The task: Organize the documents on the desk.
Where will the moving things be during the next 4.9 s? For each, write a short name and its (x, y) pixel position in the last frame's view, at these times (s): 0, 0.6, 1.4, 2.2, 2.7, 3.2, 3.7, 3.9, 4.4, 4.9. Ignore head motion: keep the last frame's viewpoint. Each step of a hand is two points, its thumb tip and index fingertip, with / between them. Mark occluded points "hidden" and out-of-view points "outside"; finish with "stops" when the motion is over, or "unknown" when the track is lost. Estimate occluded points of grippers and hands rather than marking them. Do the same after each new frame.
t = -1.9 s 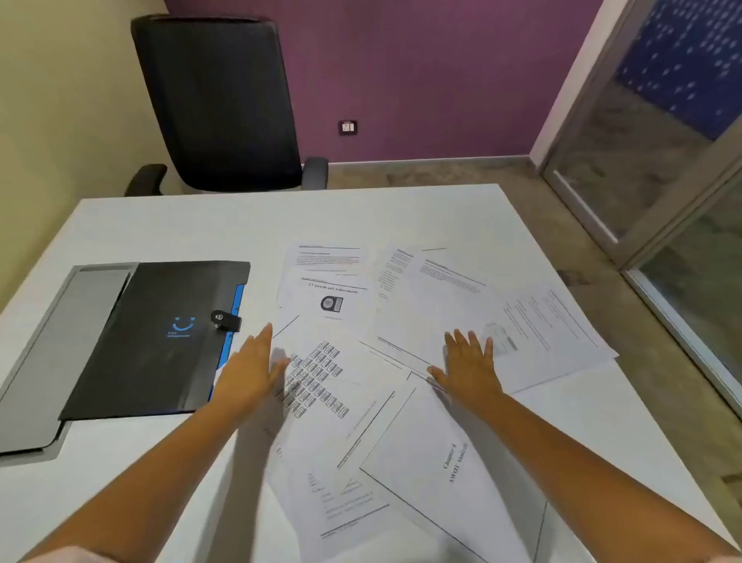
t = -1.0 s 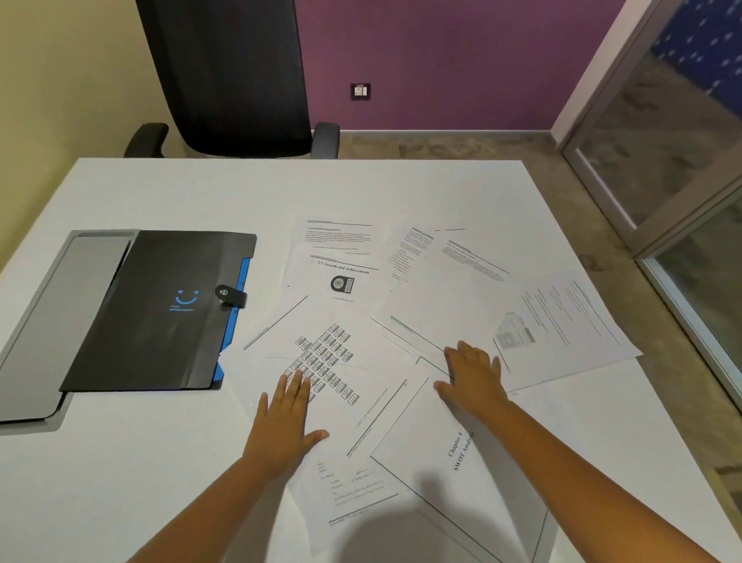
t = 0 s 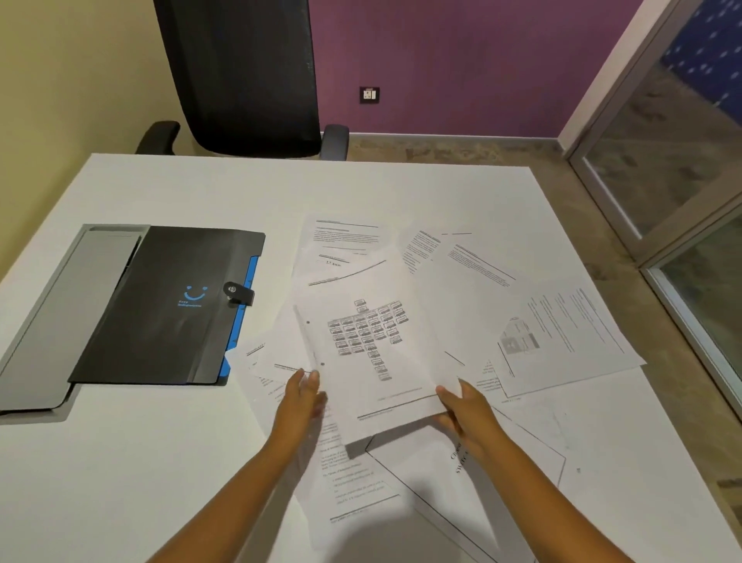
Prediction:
sheet with organization chart: (371, 345) (344, 377) (344, 374) (344, 373) (345, 375) (324, 372) hidden hidden hidden hidden
mostly blank sheet with one paragraph: (454, 296) (454, 296) (454, 296) (456, 303) (457, 292) (380, 342) (359, 369) (373, 358) (401, 340) (395, 298)
left hand: (316, 368)/(321, 371) (303, 396)/(300, 386) (302, 393)/(297, 383) (302, 392)/(294, 383) (301, 390)/(294, 381) (308, 363)/(312, 378) (322, 386)/(317, 375) (325, 371)/(325, 357) (350, 346)/(344, 326) (336, 313)/(331, 304)
right hand: (436, 388)/(431, 381) (438, 385)/(464, 353) (489, 384)/(516, 363) (451, 356)/(495, 370) (495, 354)/(497, 346) (443, 391)/(448, 374) (433, 396)/(430, 387) (438, 362)/(441, 346) (432, 342)/(439, 327) (441, 332)/(435, 329)

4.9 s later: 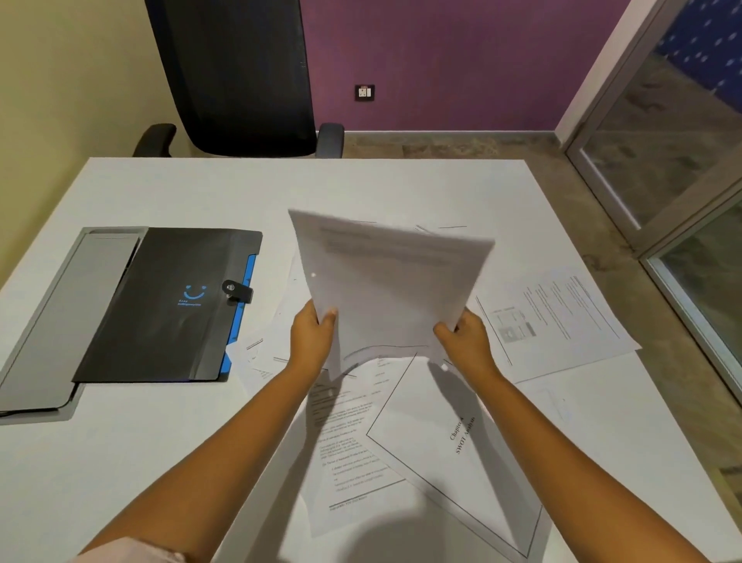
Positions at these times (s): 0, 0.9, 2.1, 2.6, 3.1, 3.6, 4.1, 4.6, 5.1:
mostly blank sheet with one paragraph: (388, 290) (278, 373) (256, 353) stops
sheet with award pictures: (345, 280) (345, 280) (341, 304) (403, 270) (352, 339) (347, 357) (344, 360) (337, 366) (338, 365)
Chapter 4 title sheet: (461, 438) (461, 438) (461, 438) (461, 438) (461, 438) (461, 438) (460, 426) (451, 377) (433, 312)
left hand: (332, 308)/(327, 300) (226, 389)/(219, 386) (358, 398)/(355, 365) (345, 355)/(334, 333) (310, 365)/(308, 355) (305, 384)/(303, 374) (303, 389)/(303, 379) (297, 394)/(297, 382) (308, 365)/(308, 370)
right hand: (436, 325)/(431, 321) (384, 368)/(387, 352) (369, 342)/(376, 351) (457, 297)/(453, 297) (448, 352)/(458, 327) (446, 379)/(468, 364) (451, 371)/(472, 365) (487, 323)/(489, 333) (490, 285)/(489, 294)

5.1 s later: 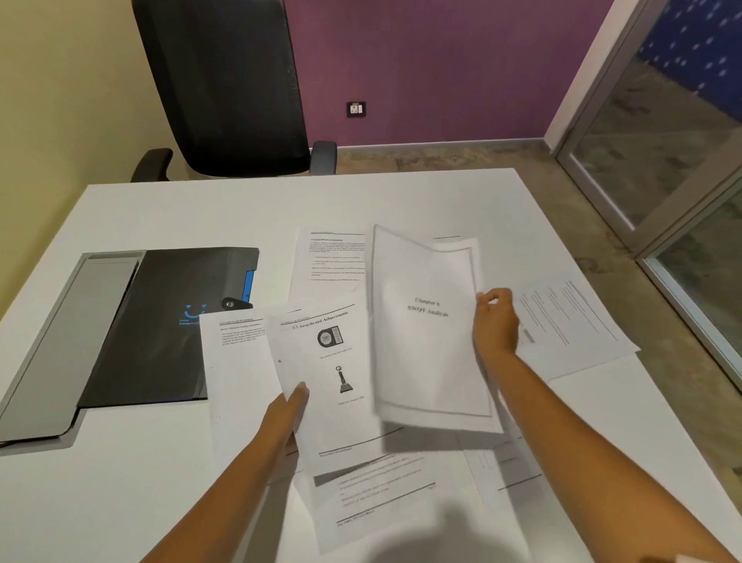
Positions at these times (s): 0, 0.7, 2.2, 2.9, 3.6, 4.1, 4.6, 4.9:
sheet with award pictures: (339, 380) (305, 347) hidden hidden hidden hidden hidden hidden
Chapter 4 title sheet: (429, 323) (382, 374) (288, 381) (291, 378) (305, 353) (292, 330) (255, 383) (265, 383)
left hand: (307, 381)/(308, 386) (323, 411)/(322, 391) (230, 407)/(223, 408) (238, 406)/(243, 395) (248, 372)/(251, 366) (243, 351)/(241, 346) (204, 403)/(198, 403) (208, 408)/(205, 405)
right hand: (485, 294)/(485, 302) (420, 340)/(439, 326) (341, 389)/(338, 366) (349, 382)/(365, 351) (353, 348)/(357, 337) (340, 356)/(368, 318) (415, 408)/(438, 377) (438, 396)/(449, 375)

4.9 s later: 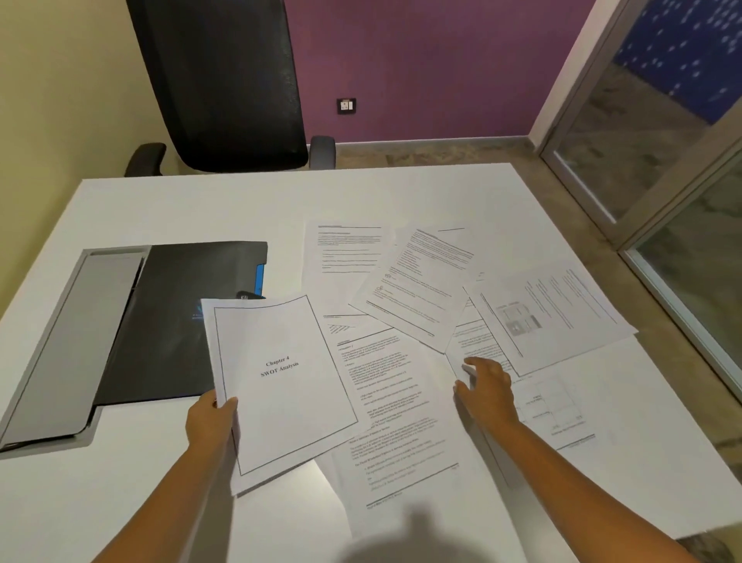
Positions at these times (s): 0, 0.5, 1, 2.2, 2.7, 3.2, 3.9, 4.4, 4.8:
Chapter 4 title sheet: (282, 375) (316, 372) (324, 379) (321, 372) stops
sheet with text and bullet list: (417, 284) (417, 284) (417, 284) (417, 332) (417, 354) (421, 354) (406, 341) (395, 332) (380, 279)
sheet with bullets and shaded table: (548, 315) (548, 315) (548, 315) (548, 315) (548, 315) (544, 298) (425, 352) (458, 320) (451, 300)
left hand: (231, 400)/(226, 398) (271, 393)/(263, 388) (276, 401)/(254, 393) (346, 345)/(385, 364) (379, 385)/(385, 374) (379, 393)/(385, 388) (385, 385)/(387, 383) (385, 376)/(391, 362) (392, 360)/(402, 344)
right hand: (456, 380)/(466, 360) (477, 370)/(481, 353) (448, 364)/(436, 358) (488, 393)/(481, 364) (503, 377)/(524, 349) (517, 352)/(514, 355) (468, 432)/(457, 414) (495, 331)/(524, 321) (491, 336)/(490, 321)

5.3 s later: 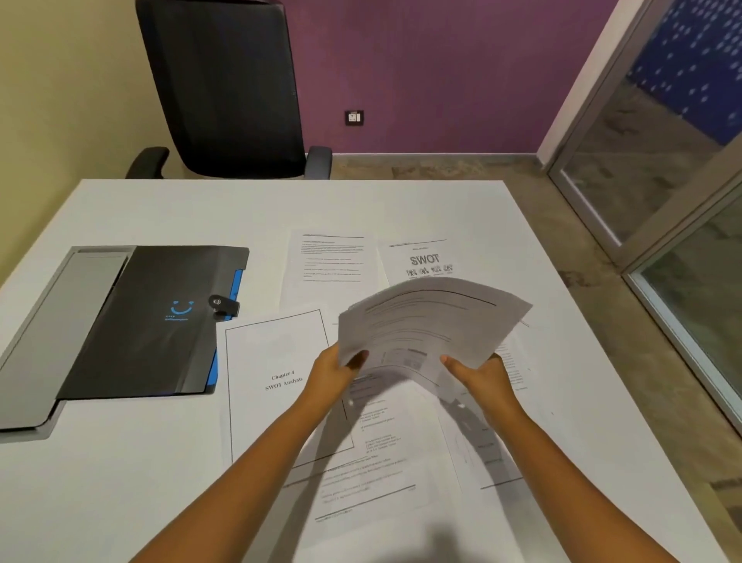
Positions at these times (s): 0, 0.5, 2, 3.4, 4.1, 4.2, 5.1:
sheet with bullets and shaded table: (427, 329) (343, 336) (272, 366) stops
sheet with text and grid diagram: (493, 418) (493, 418) (493, 418) (406, 345) (342, 349) (340, 352) hidden
sheet with SWOT illustration: (427, 265) (427, 265) (427, 265) (427, 265) (427, 265) (427, 265) (357, 351)
left hand: (366, 349)/(364, 336) (288, 370)/(288, 366) (256, 411)/(238, 399) (415, 393)/(402, 383) (311, 377)/(302, 367) (308, 378)/(300, 366) (303, 357)/(305, 364)
right hand: (442, 358)/(453, 345) (408, 361)/(409, 339) (445, 390)/(470, 367) (390, 348)/(390, 344) (402, 339)/(407, 325) (404, 339)/(423, 314) (353, 473)/(333, 439)

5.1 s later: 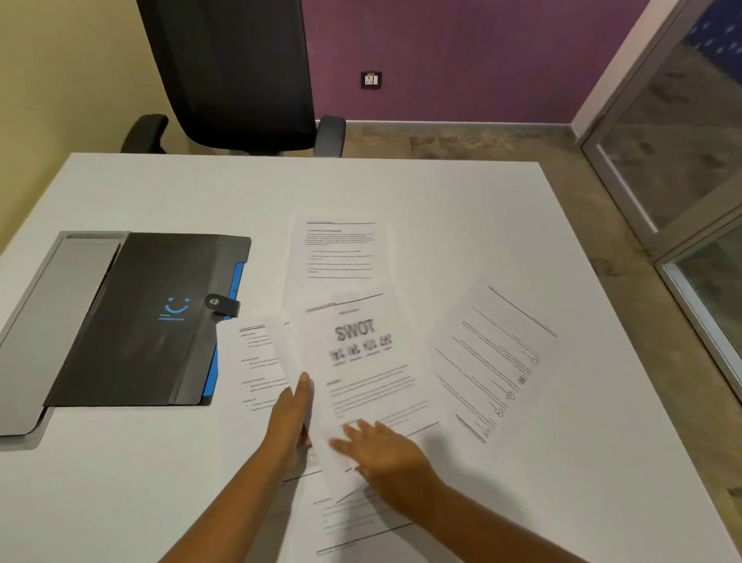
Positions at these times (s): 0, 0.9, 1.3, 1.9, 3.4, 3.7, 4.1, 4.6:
sheet with SWOT illustration: (365, 371) (388, 341) (348, 346) (270, 403) (256, 415) stops
sheet of dense text: (354, 522) (354, 522) (354, 522) (354, 522) (368, 442) (402, 431) (366, 427) (298, 442)
left hand: (306, 372)/(308, 376) (337, 371)/(331, 340) (299, 375)/(301, 359) (228, 427)/(210, 417) (276, 427)/(268, 414) (265, 421)/(264, 413) (313, 391)/(331, 399) (271, 437)/(272, 434)
right hand: (358, 504)/(337, 465) (420, 361)/(422, 341) (409, 360)/(419, 327) (334, 387)/(336, 359) (401, 404)/(409, 421) (466, 379)/(465, 380) (454, 370)/(450, 369) (382, 439)/(416, 425)

